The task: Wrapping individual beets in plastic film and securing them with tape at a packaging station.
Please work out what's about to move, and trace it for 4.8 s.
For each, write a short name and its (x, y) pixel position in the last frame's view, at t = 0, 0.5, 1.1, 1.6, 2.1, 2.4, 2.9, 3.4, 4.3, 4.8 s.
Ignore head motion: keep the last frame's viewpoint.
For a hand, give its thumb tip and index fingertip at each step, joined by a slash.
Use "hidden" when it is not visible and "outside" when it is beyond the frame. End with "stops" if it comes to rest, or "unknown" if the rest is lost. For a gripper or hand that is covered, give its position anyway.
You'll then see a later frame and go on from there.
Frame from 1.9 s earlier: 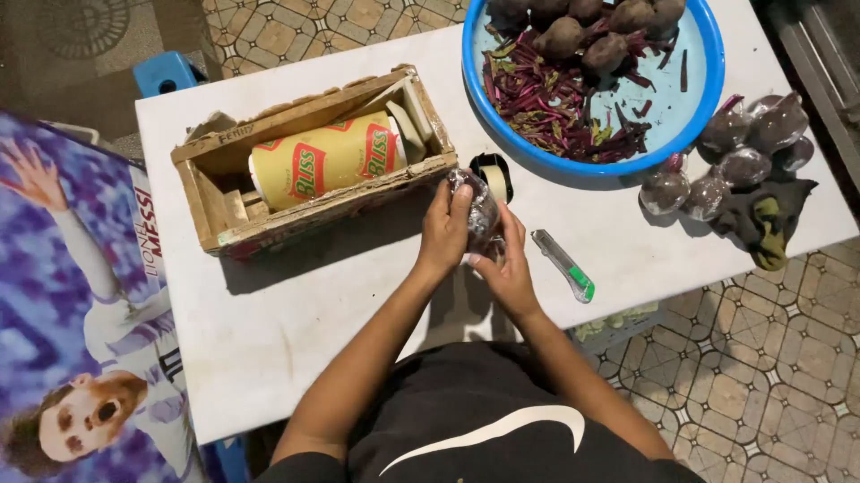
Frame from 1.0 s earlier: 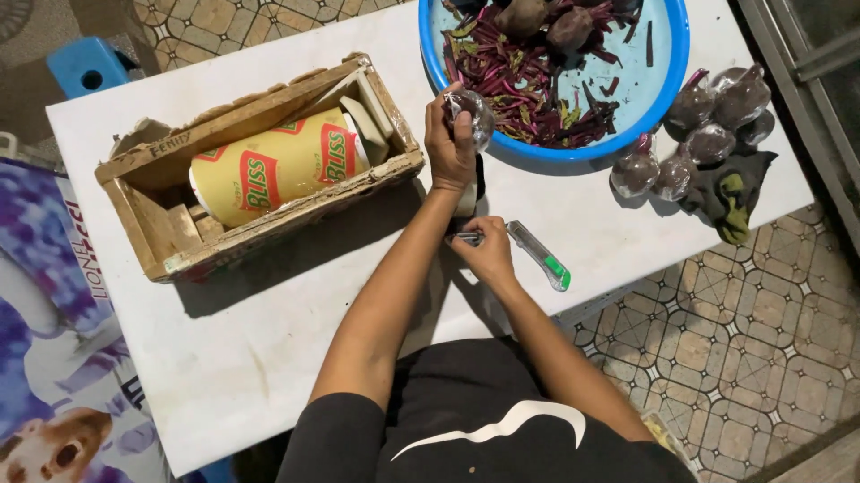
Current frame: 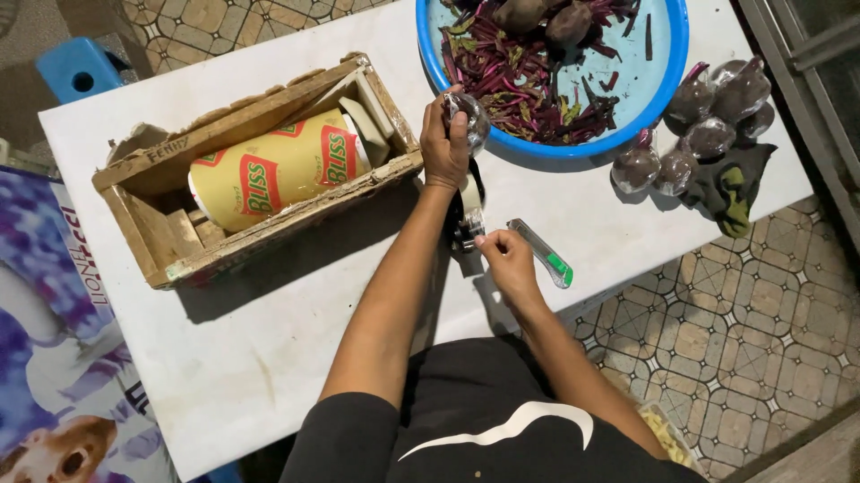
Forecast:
plastic-wrapped beet: (465, 122) (472, 121) (471, 122) (466, 120) (456, 100) (462, 153) (414, 241) (390, 265) (391, 282) (382, 267)
left hand: (458, 115)/(458, 88) (466, 115)/(465, 88) (463, 115)/(463, 91) (455, 113)/(457, 90) (442, 89)/(450, 81) (467, 145)/(458, 125) (447, 239)/(421, 206) (413, 248)/(400, 237) (425, 310)/(408, 265) (415, 295)/(393, 249)
right hand: (479, 238)/(488, 253) (472, 253)/(473, 267) (476, 252)/(477, 264) (481, 257)/(482, 260) (484, 257)/(480, 255) (521, 234)/(517, 223) (449, 253)/(440, 189) (405, 266)/(392, 229) (397, 274)/(393, 250) (379, 252)/(402, 227)

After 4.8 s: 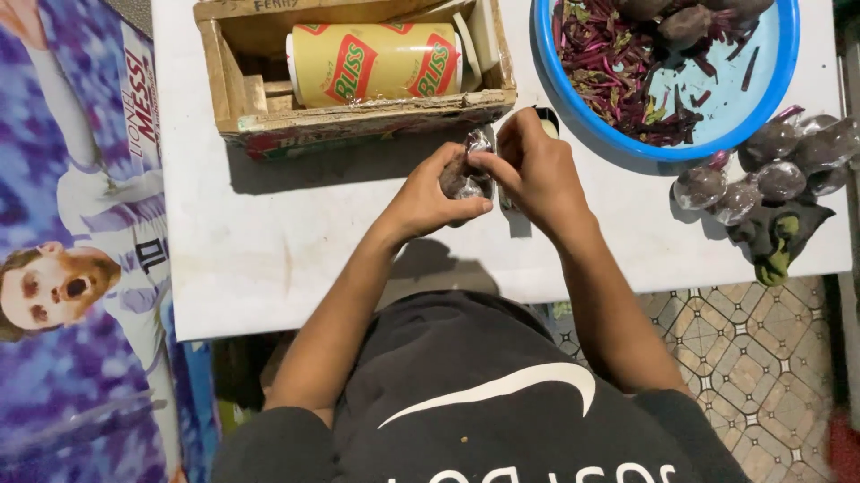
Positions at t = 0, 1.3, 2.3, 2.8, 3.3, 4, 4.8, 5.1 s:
plastic-wrapped beet: (466, 176) (450, 167) (452, 168) (454, 162) (458, 158) (473, 168) (489, 181) (539, 191)
left hand: (489, 213)/(478, 166) (471, 192)/(459, 151) (474, 204)/(454, 157) (460, 200)/(444, 147) (451, 150)/(435, 125) (441, 176)/(450, 149) (467, 186)/(480, 170) (527, 194)/(534, 180)
right hand: (472, 157)/(503, 140) (468, 158)/(466, 135) (456, 146)/(469, 139) (436, 163)/(466, 142) (462, 176)/(468, 132) (522, 158)/(449, 169) (542, 170)/(483, 185) (595, 181)/(540, 191)

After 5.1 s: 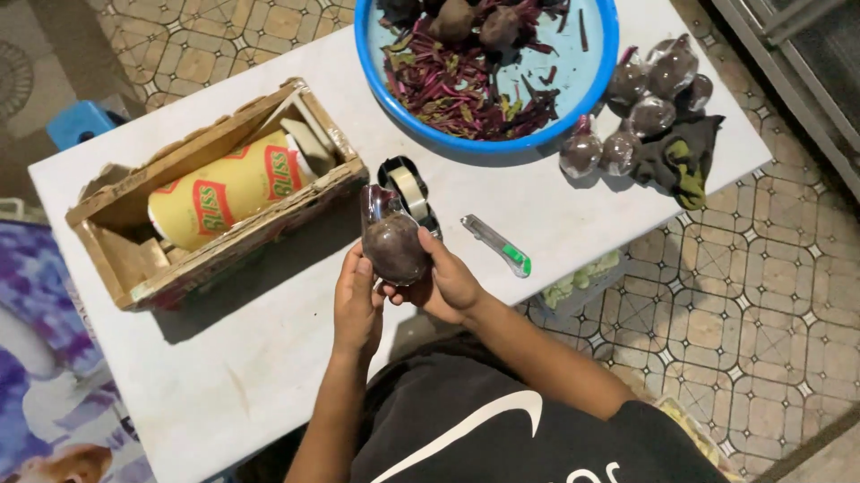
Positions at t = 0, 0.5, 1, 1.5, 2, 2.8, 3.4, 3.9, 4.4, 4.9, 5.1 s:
plastic-wrapped beet: (395, 244) (589, 160) (628, 107) (620, 104) (616, 104) stops
beet with short purple stems: (500, 27) (500, 27) (500, 27) (500, 27) (500, 27) (489, 30) (495, 53) (465, 155) (385, 218) (282, 266) (276, 264)
left hand: (367, 261)/(379, 241) (596, 161)/(575, 140) (636, 119)/(613, 90) (618, 110)/(604, 88) (581, 94)/(572, 81) (487, 46)/(470, 30) (497, 73)/(473, 61) (421, 199)/(414, 187) (402, 248)/(353, 232) (304, 282)/(259, 264) (295, 281)/(259, 256)
right hand: (419, 224)/(377, 254) (622, 154)/(609, 170) (648, 116)/(647, 120) (638, 119)/(639, 114) (615, 75)/(620, 60) (490, 22)/(508, 36) (496, 55)/(509, 57) (475, 151)/(479, 149) (392, 218)/(398, 208) (300, 259)/(315, 251) (304, 252)/(306, 252)

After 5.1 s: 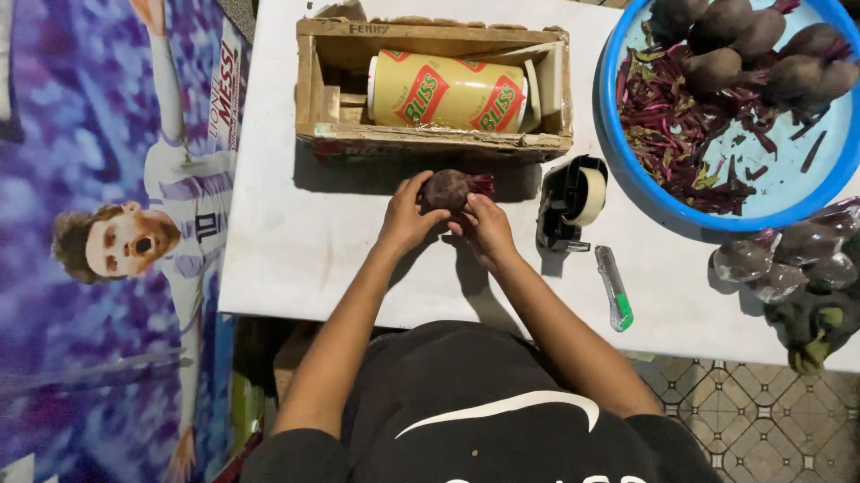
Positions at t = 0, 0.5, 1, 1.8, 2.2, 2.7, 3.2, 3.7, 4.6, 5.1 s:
beet with short purple stems: (446, 190) (444, 193) (443, 187) (443, 187) (443, 187) (443, 187) (447, 191) (446, 193) (460, 143) (453, 132)
left hand: (448, 214)/(431, 173) (436, 214)/(424, 178) (452, 177)/(451, 154) (416, 75)/(417, 69) (412, 102)/(408, 95) (503, 123)/(501, 81) (520, 100)/(514, 103) (516, 92)/(502, 99) (512, 83)/(507, 85) (519, 78)/(478, 91)
right hand: (468, 194)/(463, 194) (495, 167)/(497, 165) (501, 130)/(503, 127) (517, 112)/(512, 118) (541, 105)/(533, 105) (522, 93)/(519, 93) (472, 208)/(475, 194) (455, 219)/(456, 173) (462, 156)/(478, 128) (432, 141)/(460, 106)

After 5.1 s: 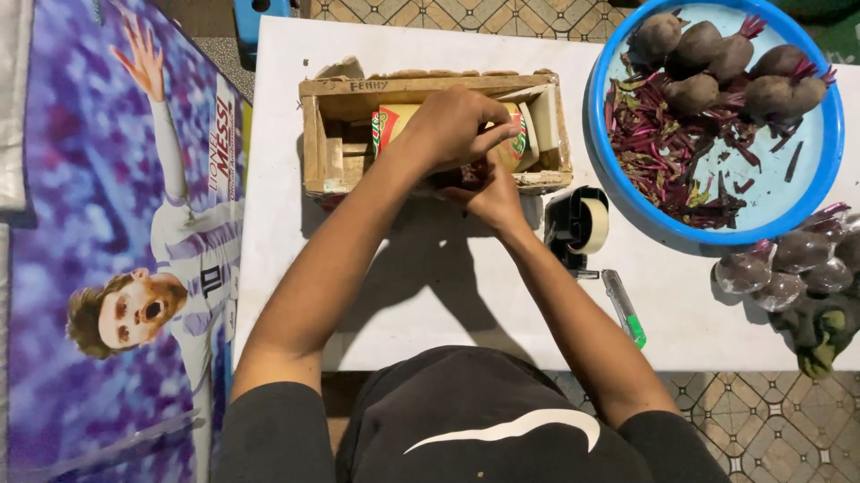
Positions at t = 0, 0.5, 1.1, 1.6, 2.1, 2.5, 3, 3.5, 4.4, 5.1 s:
beet with short purple stems: (457, 176) (452, 170) (446, 163) (442, 167) (441, 167) (439, 171) (444, 175) (446, 184) (447, 196) (446, 207)
left hand: (521, 127)/(482, 141) (512, 149)/(506, 150) (487, 207)/(472, 212) (487, 213)/(480, 213) (479, 212)/(472, 216) (471, 215)/(469, 215) (441, 208)/(423, 201) (454, 171)/(440, 201) (454, 197)/(446, 191) (454, 221)/(439, 204)
right hand: (438, 187)/(462, 151) (456, 165)/(471, 138) (512, 142)/(465, 155) (447, 152)/(453, 158) (437, 153)/(448, 158) (444, 156)/(454, 161) (450, 177)/(469, 157) (436, 207)/(466, 162) (484, 256)/(478, 244) (473, 201)/(464, 210)

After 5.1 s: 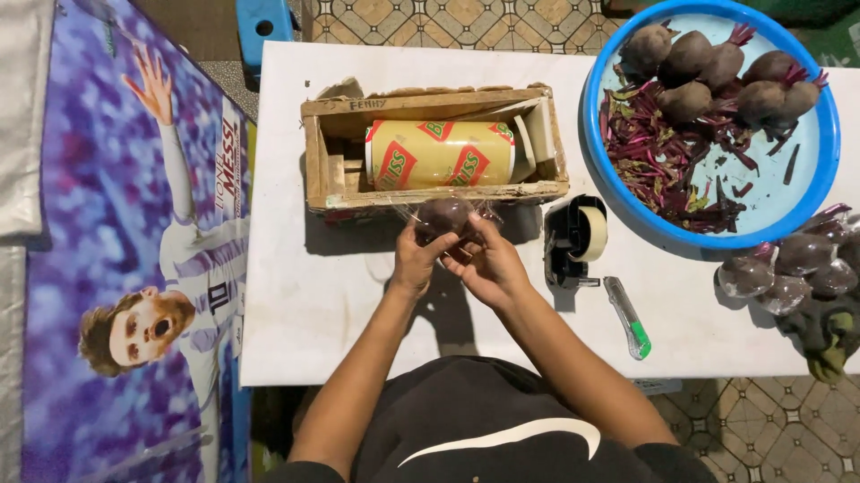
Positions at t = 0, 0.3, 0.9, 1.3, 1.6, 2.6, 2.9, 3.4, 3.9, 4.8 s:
green and grey utility knife: (628, 317) (628, 317) (628, 317) (628, 317) (628, 317) (628, 317) (628, 317) (628, 317) (628, 317) (645, 310)
left hand: (454, 232)/(439, 216) (467, 255)/(442, 202) (447, 256)/(428, 219) (446, 240)/(453, 251) (444, 228)/(457, 247) (453, 261)/(437, 205) (460, 257)/(439, 205) (447, 209)/(446, 221) (456, 223)/(449, 219) (452, 231)/(444, 207)
right hand: (471, 212)/(462, 222) (458, 203)/(454, 216) (453, 223)/(457, 212) (451, 240)/(459, 215) (451, 249)/(460, 217) (469, 219)/(458, 227) (457, 215)/(461, 215) (452, 226)/(460, 216) (450, 240)/(463, 222) (628, 318)/(637, 306)

